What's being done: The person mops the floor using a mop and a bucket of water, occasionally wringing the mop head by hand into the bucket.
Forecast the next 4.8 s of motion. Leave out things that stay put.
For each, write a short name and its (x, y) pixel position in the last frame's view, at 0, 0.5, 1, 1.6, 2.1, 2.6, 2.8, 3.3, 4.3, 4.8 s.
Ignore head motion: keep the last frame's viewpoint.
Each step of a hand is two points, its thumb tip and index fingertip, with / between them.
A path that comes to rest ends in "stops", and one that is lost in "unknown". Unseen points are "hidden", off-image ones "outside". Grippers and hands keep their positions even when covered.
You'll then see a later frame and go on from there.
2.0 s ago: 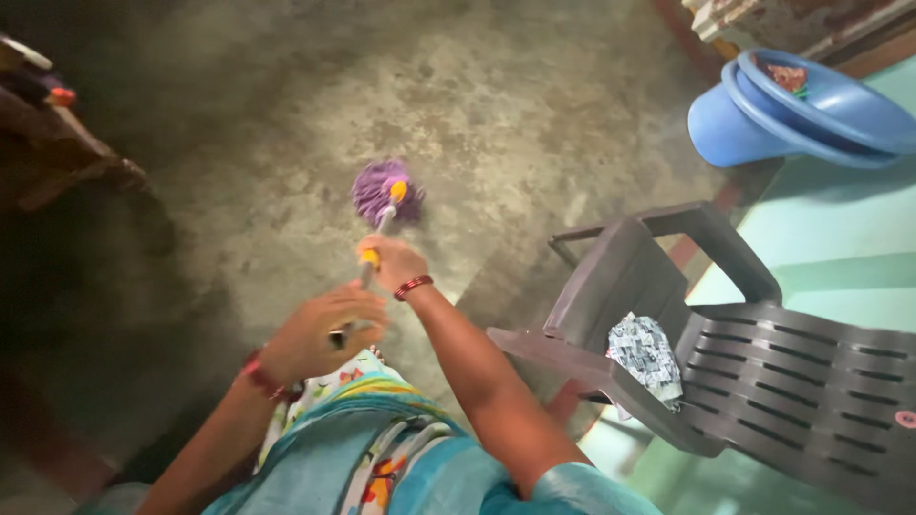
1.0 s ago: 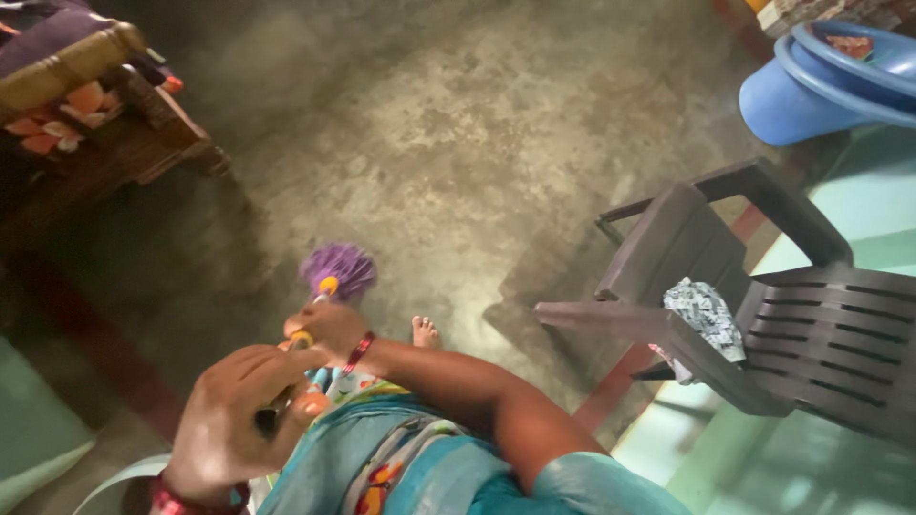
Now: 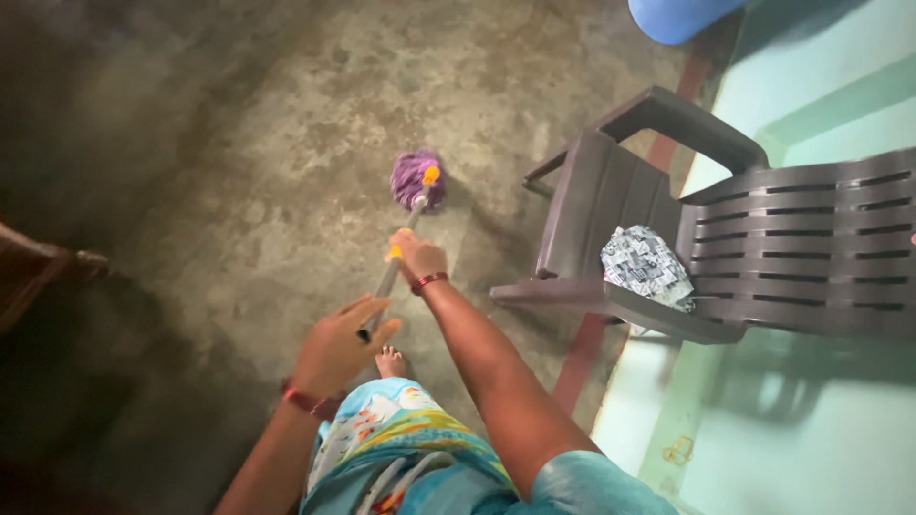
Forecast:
purple string mop with steel and yellow handle: (409, 225) (452, 270) (296, 480) (452, 458) outside outside outside outside outside outside
left hand: (394, 328)/(385, 301) (412, 385)/(403, 357) outside outside outside outside outside outside outside outside
right hand: (387, 258)/(392, 246) (410, 291)/(424, 289) (240, 502)/(252, 485) (409, 446)/(413, 440) (511, 499)/(520, 493) (403, 510)/(412, 507) outside outside outside outside

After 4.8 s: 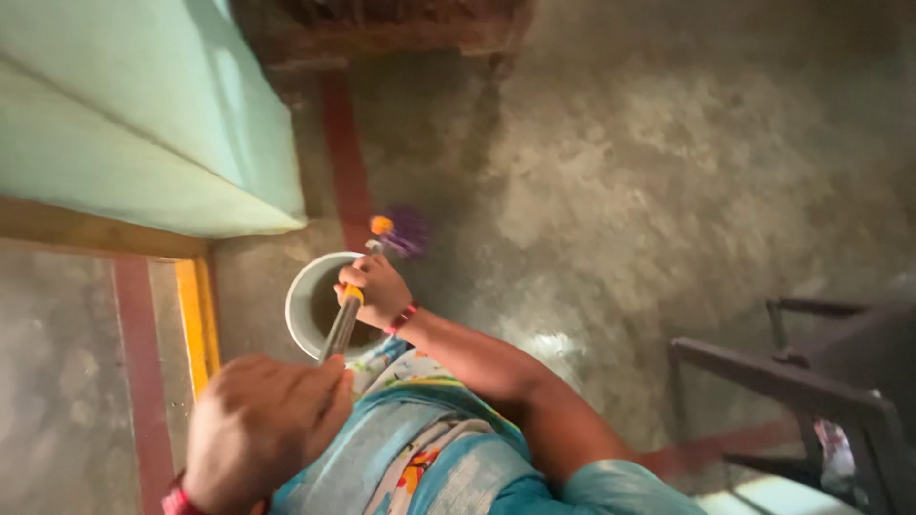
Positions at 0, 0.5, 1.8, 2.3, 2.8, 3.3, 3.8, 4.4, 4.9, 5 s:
purple string mop with steel and yellow handle: (371, 257) (329, 267) hidden (379, 309) (440, 288) (434, 310) (436, 321) (430, 323) (437, 318) (443, 319)
left hand: (344, 377)/(333, 373) (312, 377)/(294, 365) (285, 382)/(270, 373) (258, 390)/(251, 395) (282, 394)/(284, 396) (285, 381)/(282, 386) (324, 363)/(321, 372) (330, 354)/(331, 364) (325, 358)/(328, 370) (323, 356)/(328, 370)
right hand: (340, 289)/(346, 284) (323, 302)/(326, 294) unknown

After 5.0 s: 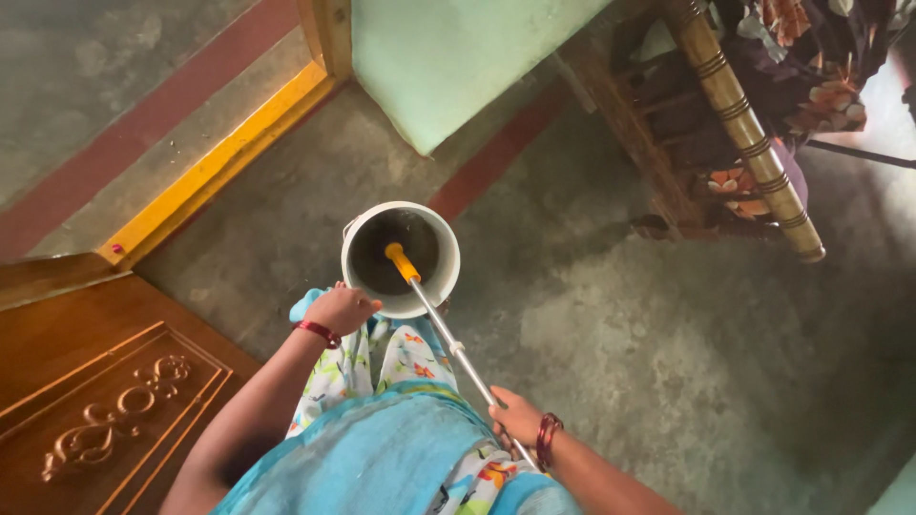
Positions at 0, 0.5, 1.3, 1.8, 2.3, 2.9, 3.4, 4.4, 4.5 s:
purple string mop with steel and yellow handle: (472, 372) (443, 337) (484, 387) (473, 373) (479, 363) (482, 387) (464, 409) (443, 382) (446, 385)
left hand: (378, 305)/(364, 313) (401, 307)/(388, 316) (452, 353)/(455, 355) (510, 456)/(513, 449) (488, 432)/(522, 405) (386, 295)/(422, 290) (425, 267)/(457, 273) (466, 272)/(452, 260) (460, 228)/(456, 239)
right hand: (491, 408)/(488, 387) (445, 352)/(445, 352) (550, 411)/(534, 420) (432, 267)/(450, 266) (445, 272)/(438, 261) (491, 316)/(460, 319) (460, 341)/(440, 341) (426, 300)/(409, 299) (434, 295)/(409, 308)

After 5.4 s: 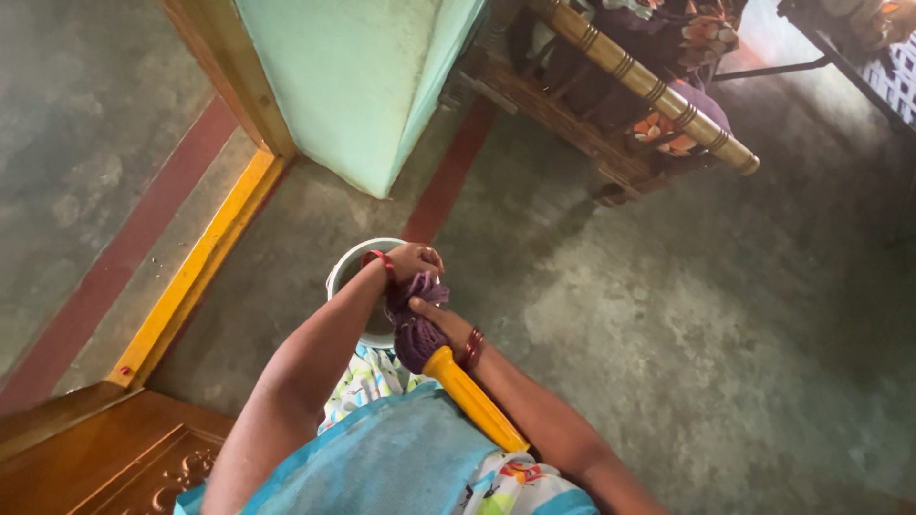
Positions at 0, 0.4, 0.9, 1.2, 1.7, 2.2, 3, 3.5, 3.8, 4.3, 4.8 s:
purple string mop with steel and yellow handle: (458, 385) (450, 384) (449, 374) (443, 383) (444, 393) (444, 382) (439, 350) (437, 310) (428, 311) (422, 309) (449, 326)
left hand: (436, 273)/(441, 271) (436, 292)/(426, 286) (339, 252)/(401, 252) (381, 251)/(424, 227) (436, 312)/(444, 295) (441, 295)/(435, 288) (395, 228)/(375, 207) (401, 268)/(417, 283) (419, 292)/(425, 272) (400, 246)/(391, 222) (429, 275)/(437, 291)
right hand: (413, 299)/(396, 305) (400, 331)/(384, 327) (421, 284)/(394, 296) (420, 296)/(388, 317) (397, 313)/(387, 310) (395, 314)/(393, 302) (401, 274)/(391, 262) (414, 216)/(412, 192) (404, 215)/(389, 202) (446, 281)/(389, 292) (447, 304)/(426, 296)

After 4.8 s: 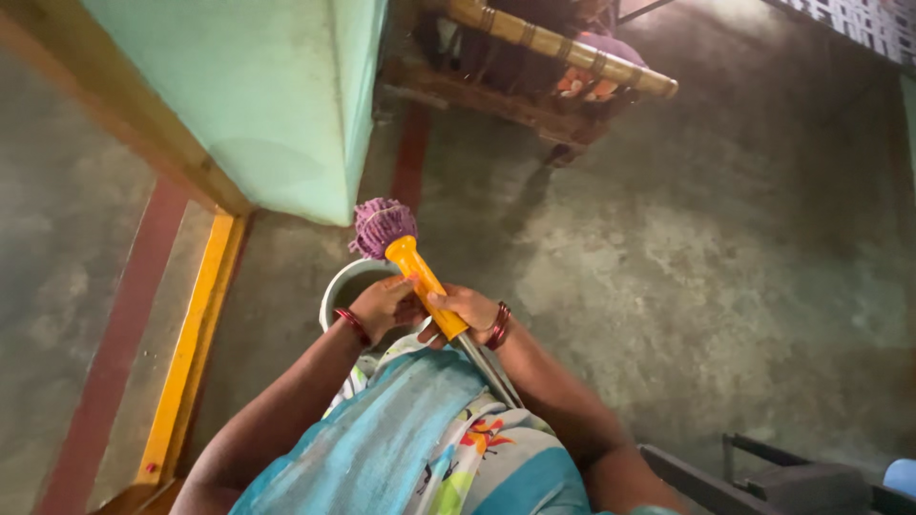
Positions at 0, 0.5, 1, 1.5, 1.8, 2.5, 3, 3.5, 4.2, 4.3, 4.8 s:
purple string mop with steel and yellow handle: (444, 315) (545, 336) (747, 395) (844, 343) outside outside outside outside outside outside outside
left hand: (411, 275)/(423, 288) (500, 254)/(494, 250) (573, 225)/(569, 227) (638, 204)/(631, 218) (726, 162)/(723, 174) (876, 184)/(865, 192) outside outside outside outside outside
right hand: (433, 293)/(414, 294) (586, 349)/(579, 331) (810, 454)/(797, 459) outside outside outside outside outside outside outside outside

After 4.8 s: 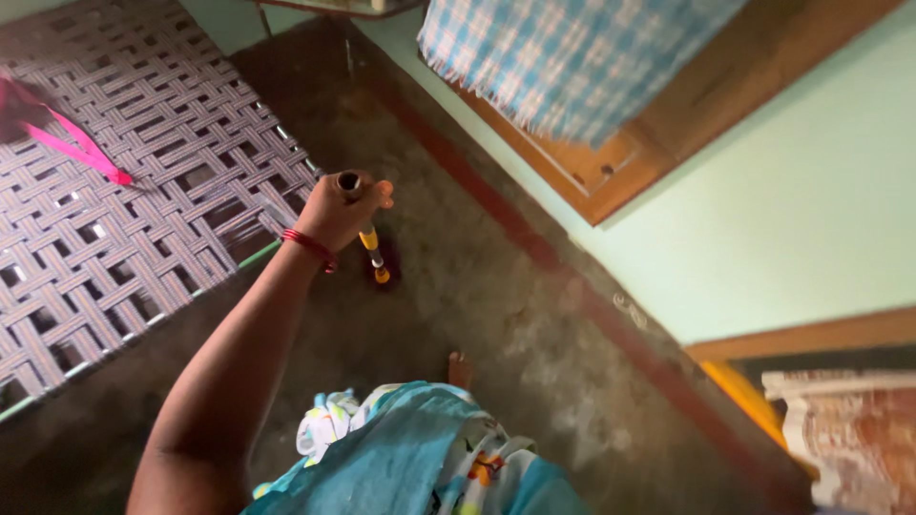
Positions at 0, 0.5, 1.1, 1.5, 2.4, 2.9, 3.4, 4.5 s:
purple string mop with steel and yellow handle: (371, 243) (420, 197) (429, 181) (413, 190) (409, 185) (396, 172) (393, 152) (413, 35)
left hand: (389, 186)/(376, 205) (425, 127)/(418, 142) (410, 117)/(407, 129) (402, 116)/(397, 130) (405, 94)/(400, 106) (387, 85)/(385, 92) (432, 88)/(415, 99) (442, 73)/(433, 86)
right hand: (512, 442)/(519, 428) (592, 342)/(585, 325) (585, 290)/(571, 273) (502, 233)/(470, 216) (461, 351)/(445, 349) (418, 279)/(402, 265) (374, 180)/(374, 168) (405, 84)/(402, 73)

